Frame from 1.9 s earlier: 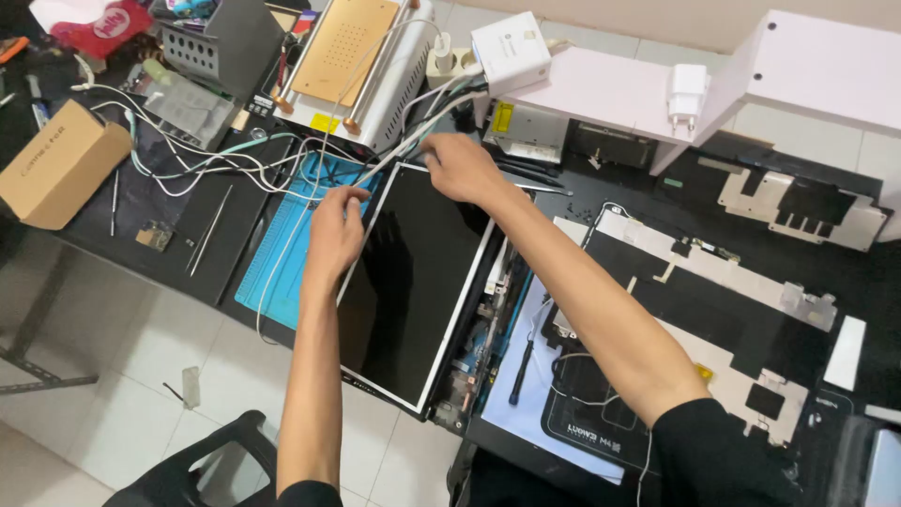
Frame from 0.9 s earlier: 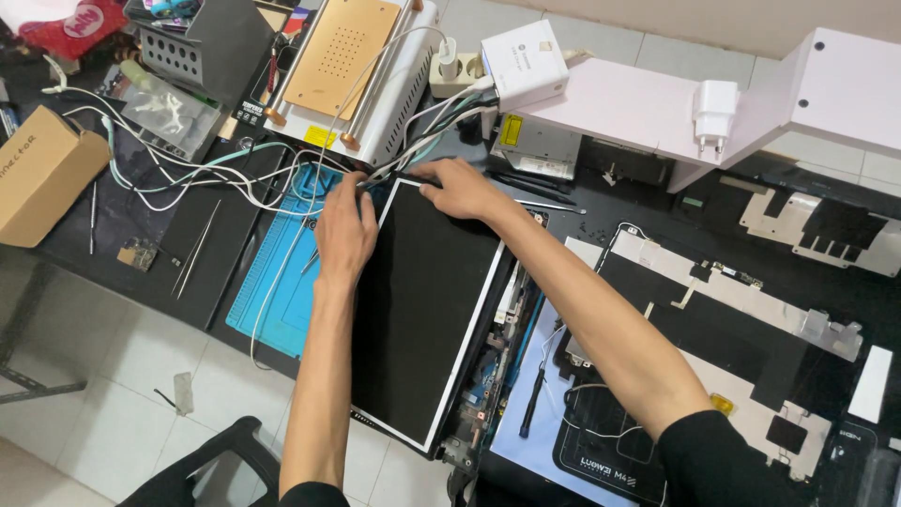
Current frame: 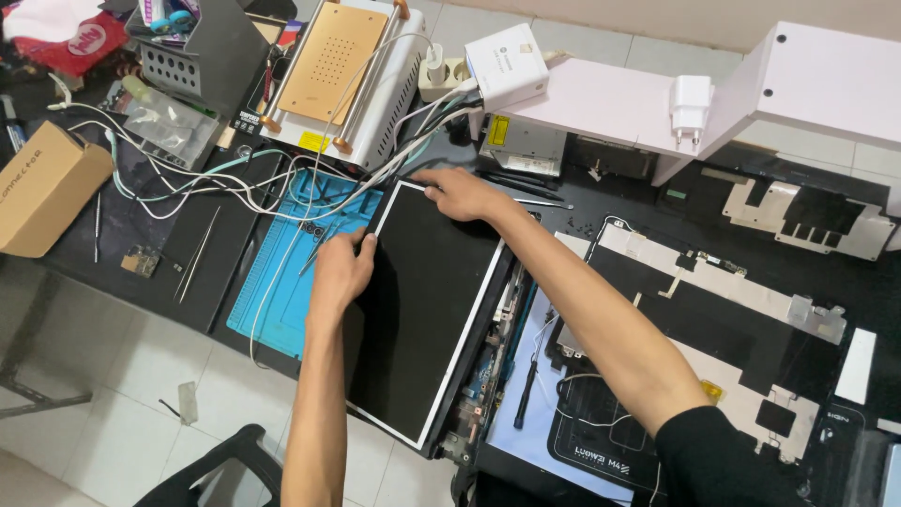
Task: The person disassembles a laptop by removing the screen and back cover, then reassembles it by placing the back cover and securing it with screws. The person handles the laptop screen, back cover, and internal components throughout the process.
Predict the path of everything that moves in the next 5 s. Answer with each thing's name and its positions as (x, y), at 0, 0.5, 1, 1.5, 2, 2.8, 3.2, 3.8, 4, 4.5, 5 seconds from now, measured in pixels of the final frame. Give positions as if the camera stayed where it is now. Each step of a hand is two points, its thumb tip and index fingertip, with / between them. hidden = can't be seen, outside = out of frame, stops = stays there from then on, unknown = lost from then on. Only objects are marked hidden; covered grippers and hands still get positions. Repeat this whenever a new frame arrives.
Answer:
laptop back cover with foil lining: (704, 338) (704, 338) (704, 338) (704, 338) (694, 354) (694, 351) (697, 352) (702, 347) (698, 343) (716, 354) (726, 355)
left hand: (371, 235)/(363, 228) (375, 236)/(365, 231) (401, 226)/(390, 225) (584, 310)/(582, 294) (598, 350)/(594, 319) (601, 346)/(597, 321) (604, 348)/(600, 322) (620, 350)/(618, 330) (720, 436)/(721, 403) outside/(797, 504) (800, 489)/(814, 483)
right hand: (426, 192)/(413, 175) (429, 190)/(415, 176) (500, 195)/(503, 189) (726, 334)/(727, 322) (794, 451)/(828, 433) (792, 452)/(807, 432) (795, 454)/(805, 436) (816, 467)/(795, 457) (843, 485)/(831, 460) (867, 495)/(852, 465) (821, 506)/(855, 493)

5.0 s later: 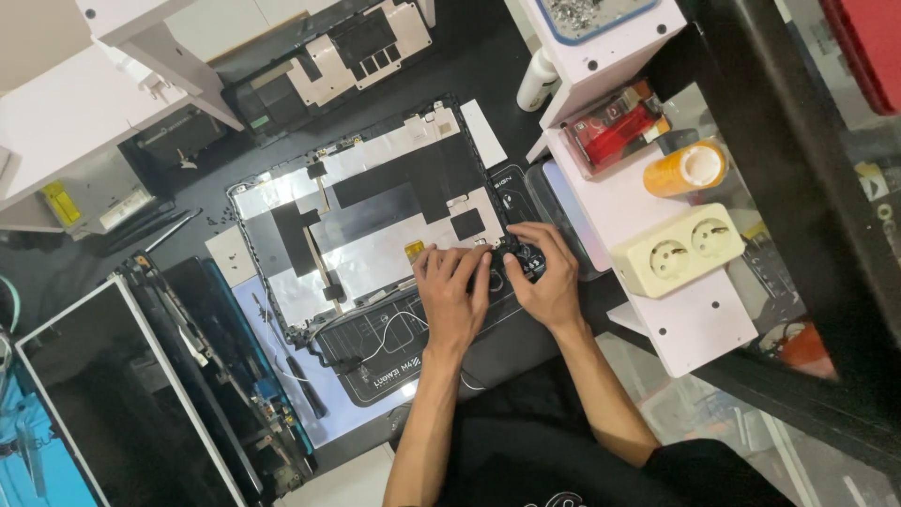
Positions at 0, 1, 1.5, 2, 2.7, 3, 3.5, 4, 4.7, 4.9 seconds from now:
thin black antenna wire: hidden hidden hidden hidden (506, 254) (532, 240) (537, 232) (445, 262) (436, 256) (428, 255)
left hand: (486, 259)/(487, 247) (503, 245)/(505, 234) (489, 245)/(496, 243) (499, 262)/(498, 262) (480, 267)/(482, 265) (466, 243)/(482, 234) (486, 183)/(486, 164) (466, 166)/(464, 163) (450, 165)/(450, 161) (440, 166)/(445, 164)
right hand: (510, 254)/(514, 226) (514, 253)/(517, 230) (516, 253)/(517, 223) (510, 255)/(512, 226) (487, 210)/(492, 184) (495, 188)/(493, 176) (496, 184)/(493, 167) (487, 192)/(485, 173) (469, 144)/(475, 127) (461, 136)/(470, 127)

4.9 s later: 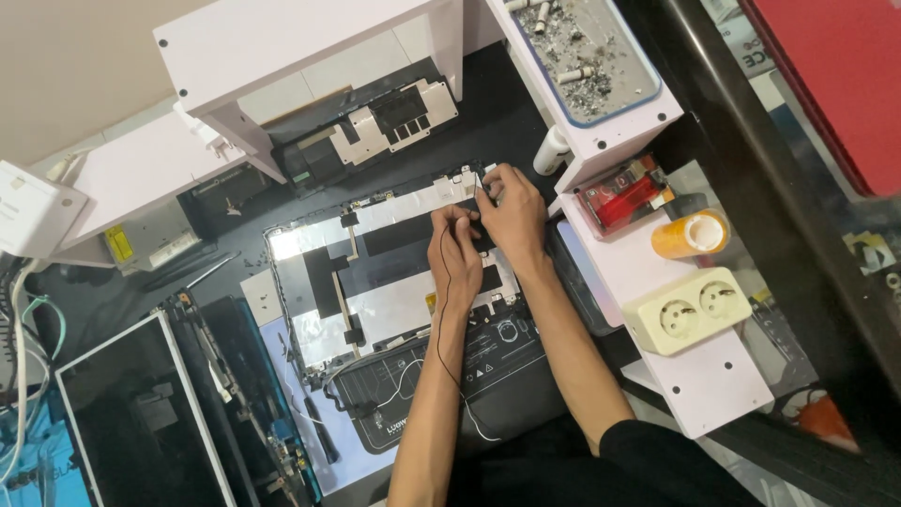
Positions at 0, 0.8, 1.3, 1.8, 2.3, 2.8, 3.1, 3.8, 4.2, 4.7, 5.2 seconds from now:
thin black antenna wire: (445, 299) (397, 306) (417, 357) (520, 315) (515, 328) hidden hidden hidden (453, 276) (453, 276) hidden
thin white antenna wire: (411, 363) (411, 363) (411, 363) (411, 363) (411, 363) (427, 370) (409, 398) (408, 410) (399, 413) (405, 408) (416, 402)
left hand: (461, 218)/(465, 216) (453, 220)/(470, 229) (454, 225)/(462, 228) (410, 320)/(403, 283) (290, 375)/(261, 361) (286, 369)/(276, 357) (294, 350)/(288, 344) (303, 338)/(299, 327) (303, 351)/(300, 341) (300, 372)/(296, 361) (333, 363)/(333, 358)
right hand: (480, 191)/(489, 183) (476, 188)/(465, 174) (464, 199)/(453, 189) (452, 207)/(448, 192) (452, 215)/(447, 192) (413, 253)/(407, 217) (309, 344)/(291, 319) (315, 323)/(290, 311) (311, 328)/(288, 313) (313, 327)/(291, 305) (319, 305)/(302, 303)

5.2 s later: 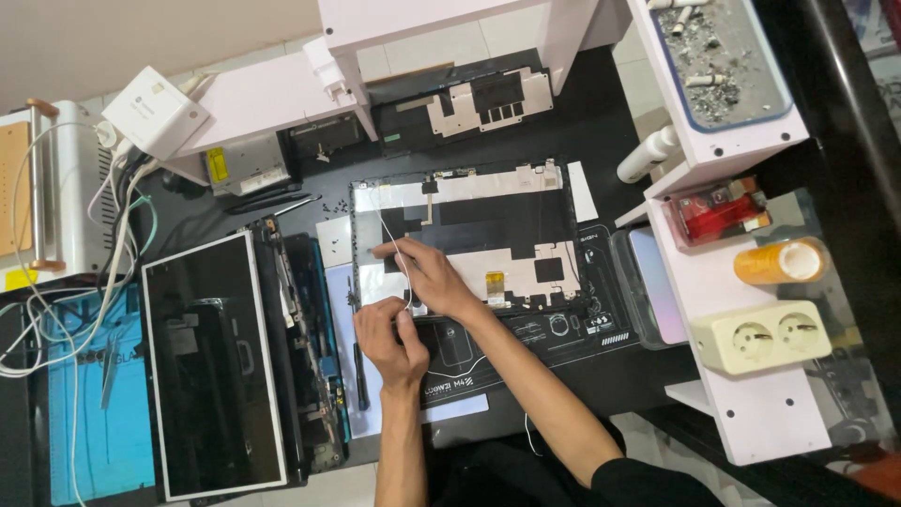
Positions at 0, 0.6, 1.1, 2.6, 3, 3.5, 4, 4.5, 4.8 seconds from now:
laptop back cover with foil lining: (467, 241) (458, 240) (458, 240) (458, 240) (457, 238) (456, 242) (459, 244) (472, 247) (486, 245)
thin black antenna wire: hidden hidden (529, 299) (470, 252) (426, 257) (457, 303) stops
thin white antenna wire: (467, 370) (407, 369) (497, 284) (465, 248) stops
left hand: (403, 313)/(403, 308) (374, 331)/(373, 324) (282, 329)/(288, 325) (416, 326)/(427, 297) (395, 315)/(399, 300) (384, 316)/(373, 300) (369, 309)/(345, 293) (354, 314)/(337, 293) (360, 314)/(347, 296)
right hand: (396, 256)/(379, 252) (457, 401)/(441, 389) (556, 317)/(553, 310) (501, 253)/(501, 243) (474, 293)/(473, 260) (534, 314)/(530, 283) (563, 291)/(579, 255) (585, 291)/(587, 264) (601, 290)/(604, 261)

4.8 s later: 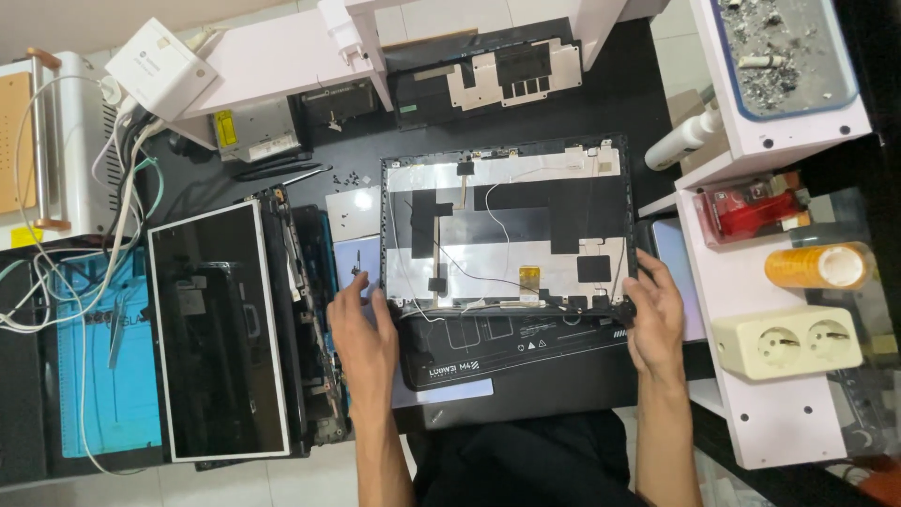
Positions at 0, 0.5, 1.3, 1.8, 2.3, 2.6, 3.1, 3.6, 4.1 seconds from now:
laptop back cover with foil lining: (507, 228) (495, 245) (499, 245) (493, 239) (488, 247) stops
black and silver access panel: (493, 80) (493, 80) (493, 80) (493, 80) (480, 85) (495, 123) (507, 234) (500, 236) (500, 236)
laptop battery with blue label: hidden hidden hidden hidden (450, 5) (450, 5) (450, 5) (473, 37) (474, 53)
right hand: (624, 282)/(630, 252) (634, 275)/(633, 247) (620, 279)/(635, 250) (559, 227)/(576, 182) (490, 101)/(482, 47) (523, 109)/(508, 102) (516, 203)/(510, 196) (495, 63)/(487, 21) (493, 81)/(486, 36)

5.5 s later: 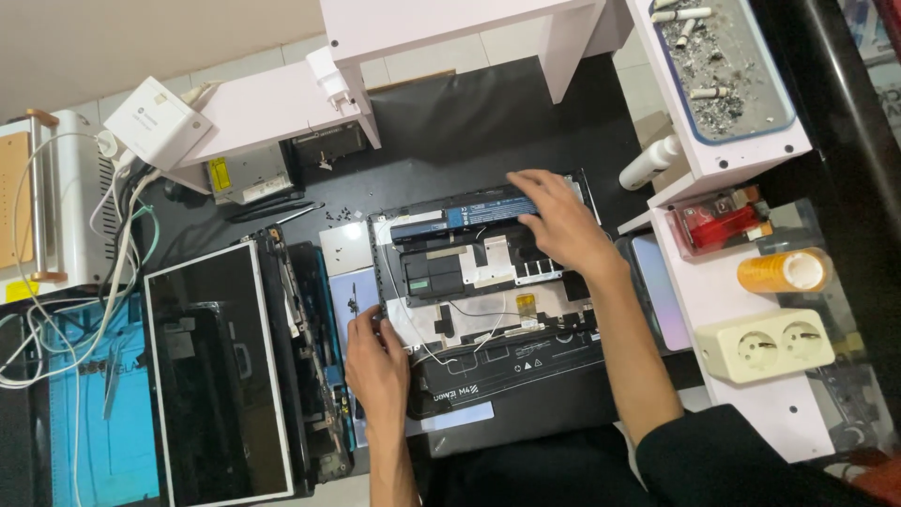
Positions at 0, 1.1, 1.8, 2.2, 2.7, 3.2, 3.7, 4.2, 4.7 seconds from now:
laptop back cover with foil lining: (486, 273) (484, 278) (377, 299) (255, 358) (228, 396) (234, 395) (207, 396) (222, 380) (222, 380)
laptop battery with blue label: (476, 215) (151, 393) stops
left hand: (383, 322)/(374, 309) (370, 321)/(364, 315) (269, 427)/(266, 411) outside outside outside outside (443, 361)/(426, 323) (444, 327)/(426, 289)
right hand: (521, 226)/(509, 180) (583, 258)/(600, 226) (465, 231)/(474, 175) (274, 245)/(252, 201) (183, 310)/(149, 270) (196, 308)/(165, 271) (203, 278)/(183, 267) (444, 288)/(429, 287) (526, 340)/(525, 290)

